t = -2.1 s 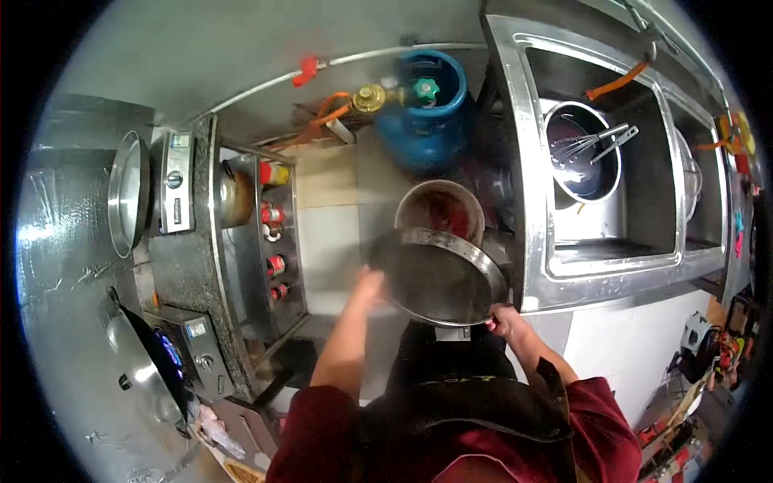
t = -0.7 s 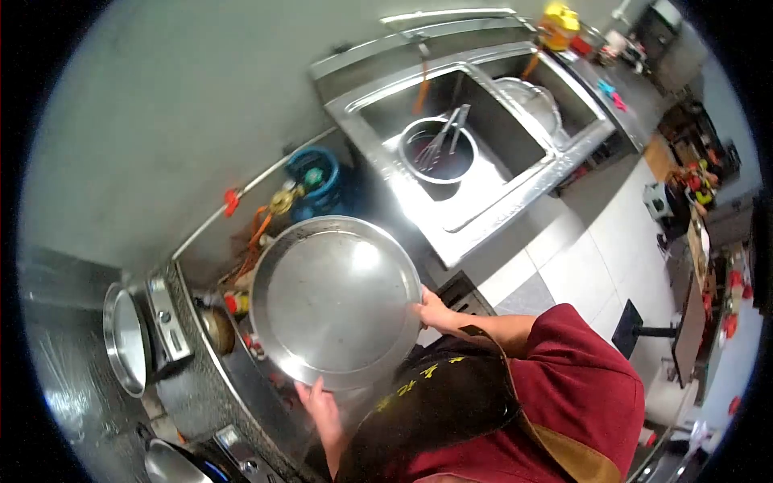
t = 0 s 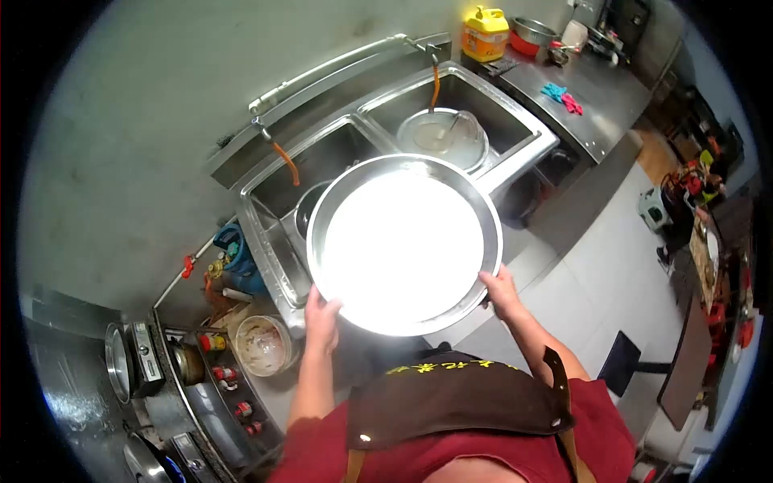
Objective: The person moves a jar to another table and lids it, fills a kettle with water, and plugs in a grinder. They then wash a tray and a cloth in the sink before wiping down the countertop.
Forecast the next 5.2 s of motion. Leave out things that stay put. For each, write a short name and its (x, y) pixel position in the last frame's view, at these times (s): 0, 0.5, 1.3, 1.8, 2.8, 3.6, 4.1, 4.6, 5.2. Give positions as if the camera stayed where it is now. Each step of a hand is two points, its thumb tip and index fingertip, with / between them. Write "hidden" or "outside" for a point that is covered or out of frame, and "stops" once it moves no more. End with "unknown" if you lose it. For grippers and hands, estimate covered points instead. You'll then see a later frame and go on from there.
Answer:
round metal tray: (405, 245) (465, 155) (437, 138) (437, 138) (437, 138) (433, 114) (428, 108) (423, 115) (438, 153)
large steel wash basin: (443, 141) (443, 141) hidden hidden hidden (456, 168) (462, 141) (489, 154) (489, 154)
left hand: (342, 298)/(332, 274) (428, 158)/(426, 155) (438, 167)/(421, 180) (427, 153)/(429, 155) (434, 162)/(434, 165) (418, 104)/(416, 113) (416, 88)/(414, 104) (414, 95)/(417, 117) (453, 176)/(440, 176)
right hand: (482, 273)/(480, 264) (522, 146)/(518, 153) (431, 51)/(429, 44) (436, 107)/(431, 108) (477, 99)/(474, 95) (484, 166)/(485, 173) (492, 137)/(492, 152) (479, 74)/(476, 95) (481, 118)/(486, 110)

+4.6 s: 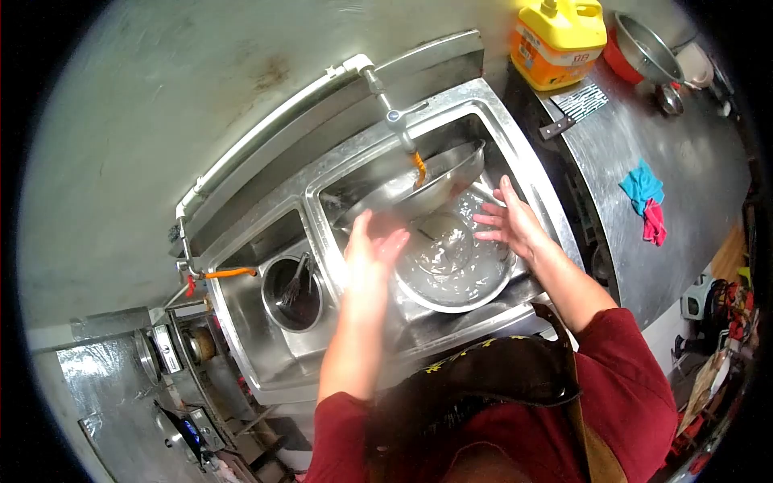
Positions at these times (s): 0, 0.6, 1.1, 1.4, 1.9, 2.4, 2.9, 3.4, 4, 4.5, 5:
round metal tray: (408, 193) (432, 229) (429, 235) stops
pink cloth: (653, 223) (653, 223) (653, 223) (653, 223) (610, 211) (415, 232) (432, 249) (426, 252) (413, 237) (409, 241) (423, 246)
orange faucet hose: (420, 169) (420, 169) (420, 169) (420, 169) (420, 169) (421, 175) (426, 188) (428, 191) (427, 178) (424, 189) (431, 190)
left hand: (365, 213)/(378, 233) (422, 304)/(410, 291) (397, 234)/(416, 222) (422, 204)/(430, 202) (424, 213)/(419, 206) (407, 231)/(412, 227) (425, 241)/(429, 233) (419, 238)/(426, 232) (409, 226)/(406, 218) (394, 228)/(409, 221) (408, 230)/(425, 223)
right hand: (505, 177)/(494, 194) (487, 242)/(507, 218) (417, 217)/(411, 216) (529, 211)/(529, 201) (605, 213)/(608, 211) (415, 199)/(415, 180) (418, 221)/(415, 216) (417, 228)/(414, 223) (426, 233)/(425, 224) (409, 224)/(405, 219) (420, 227)/(418, 225)

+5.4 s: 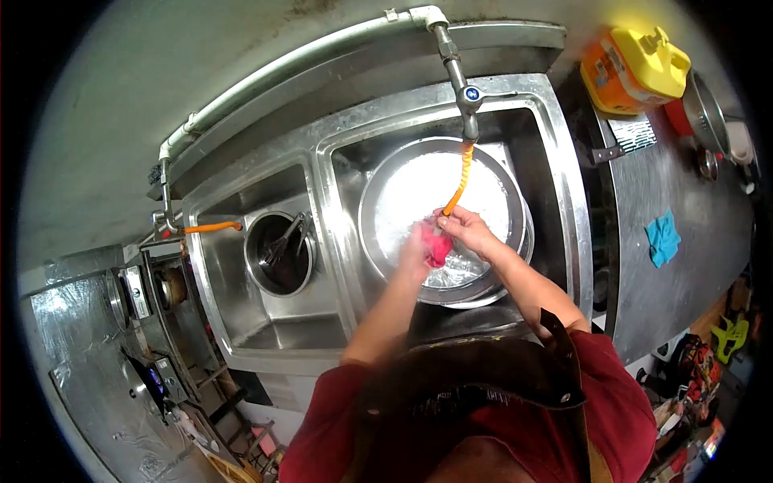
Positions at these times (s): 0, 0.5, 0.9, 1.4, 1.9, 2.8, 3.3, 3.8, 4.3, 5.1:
pink cloth: (437, 246) (439, 246) (443, 251) (441, 246) (442, 252) (449, 308) (484, 275) (446, 275) (453, 266) (457, 272)
blue cloth: (662, 239) (662, 239) (662, 239) (662, 239) (662, 239) (666, 236) (487, 242) (437, 244) (454, 249) (456, 247)
orange faucet hose: (464, 180) (468, 179) (466, 182) (468, 180) (468, 177) (466, 159) (466, 159) (466, 159) (461, 178) (462, 157)
left hand: (428, 226)/(434, 220) (425, 225)/(438, 222) (443, 236)/(453, 230) (429, 223)/(449, 223) (432, 229)/(442, 238) (426, 266)/(440, 288) (465, 244)/(480, 241) (433, 251)/(437, 238) (435, 232)/(449, 230) (450, 242)/(454, 238)
right hand: (440, 220)/(434, 214) (456, 214)/(447, 213) (464, 207)/(443, 217) (462, 212)/(447, 220) (459, 222)/(459, 211) (658, 232)/(673, 229) (514, 272)/(510, 237) (498, 101)/(493, 74) (445, 220)/(441, 221) (472, 179)/(476, 150)

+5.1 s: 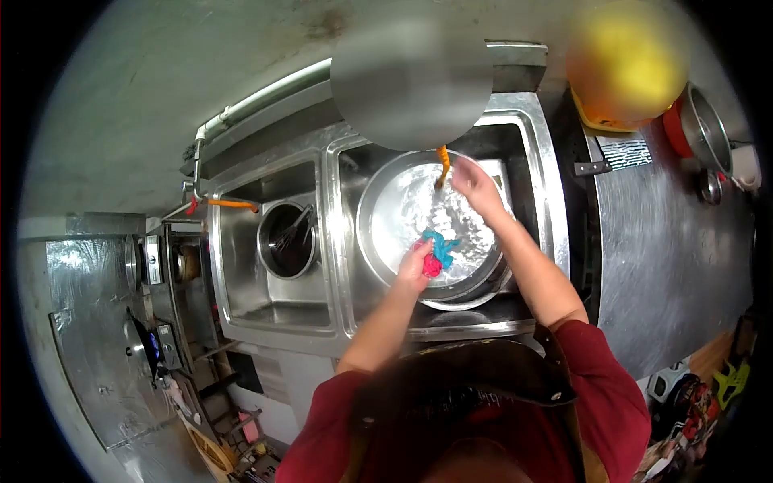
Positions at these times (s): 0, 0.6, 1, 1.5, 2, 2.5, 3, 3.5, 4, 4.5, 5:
pink cloth: (431, 266) (432, 275) (455, 275) (444, 266) (436, 258) (494, 317) (608, 437) (622, 455) (670, 408) (695, 330) (714, 332)
blue cloth: (440, 248) (432, 268) (455, 260) (457, 277) (459, 294) (461, 311) (573, 390) (607, 352) (643, 291) stops
left hand: (430, 239)/(436, 238) (435, 244)/(440, 240) (456, 256)/(464, 243) (464, 252)/(472, 253) (441, 248)/(441, 253) (486, 338)/(498, 314) (600, 422)/(606, 406) (647, 396)/(651, 380) (668, 403)/(670, 390) (693, 345)/(690, 333) (709, 347)/(715, 330)
right hand: (450, 182)/(458, 158) (427, 249)/(437, 226) (453, 294)/(450, 298) (435, 292)/(431, 293) (424, 297)/(434, 288) (498, 332)/(493, 314) (620, 445)/(620, 431) (638, 460)/(640, 446) (671, 417)/(683, 400) (684, 406)/(686, 398) (692, 405)/(694, 400)

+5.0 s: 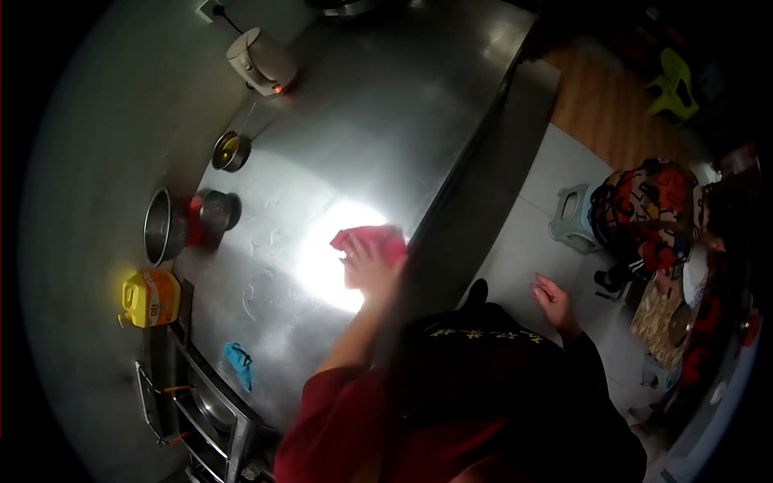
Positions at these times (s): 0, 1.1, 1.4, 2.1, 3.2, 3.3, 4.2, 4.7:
pink cloth: (370, 246) (503, 38) (510, 20) (519, 14) (371, 130) (373, 131) (401, 15) (384, 21)
left hand: (402, 255)/(370, 240) (533, 47)/(511, 33) (535, 27)/(517, 15) (503, 2)/(505, 11) (382, 123)/(359, 132) (382, 121)/(360, 129) (404, 19)/(393, 11) (386, 26)/(374, 21)
right hand: (536, 291)/(537, 276) (572, 120)/(569, 119) (569, 84)/(565, 84) (570, 63)/(566, 63) (553, 33)/(553, 33) (536, 13)/(537, 16) (507, 4)/(512, 7) (509, 7)/(512, 11)

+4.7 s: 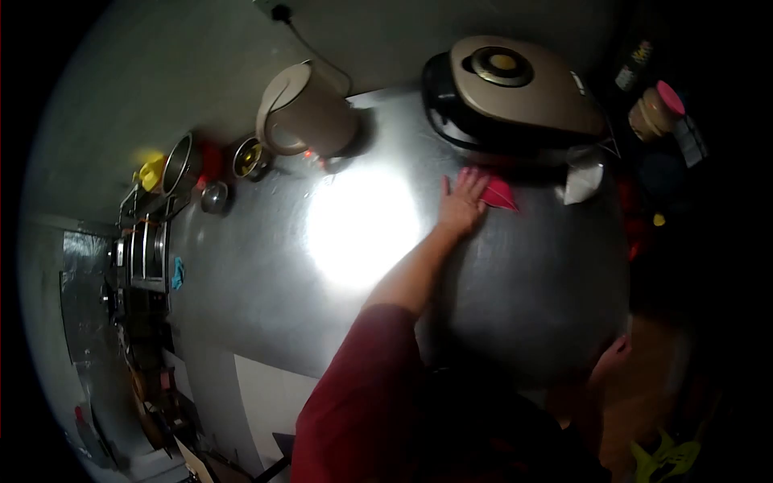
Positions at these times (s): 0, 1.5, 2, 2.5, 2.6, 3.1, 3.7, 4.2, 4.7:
pink cloth: (493, 192) (537, 271) (255, 306) (451, 225) (402, 178) (259, 182) (254, 190) (228, 237) (271, 234)
left hand: (484, 202)/(484, 177) (247, 341)/(233, 333) (221, 285)/(210, 276) stops
right hand: (625, 336)/(625, 336) (527, 277)/(539, 264) (259, 307)/(256, 300) (437, 233)/(450, 225) (391, 192)/(401, 187) (261, 188)/(264, 183) (254, 193)/(256, 190) (235, 243)/(226, 236) (273, 231)/(276, 228)

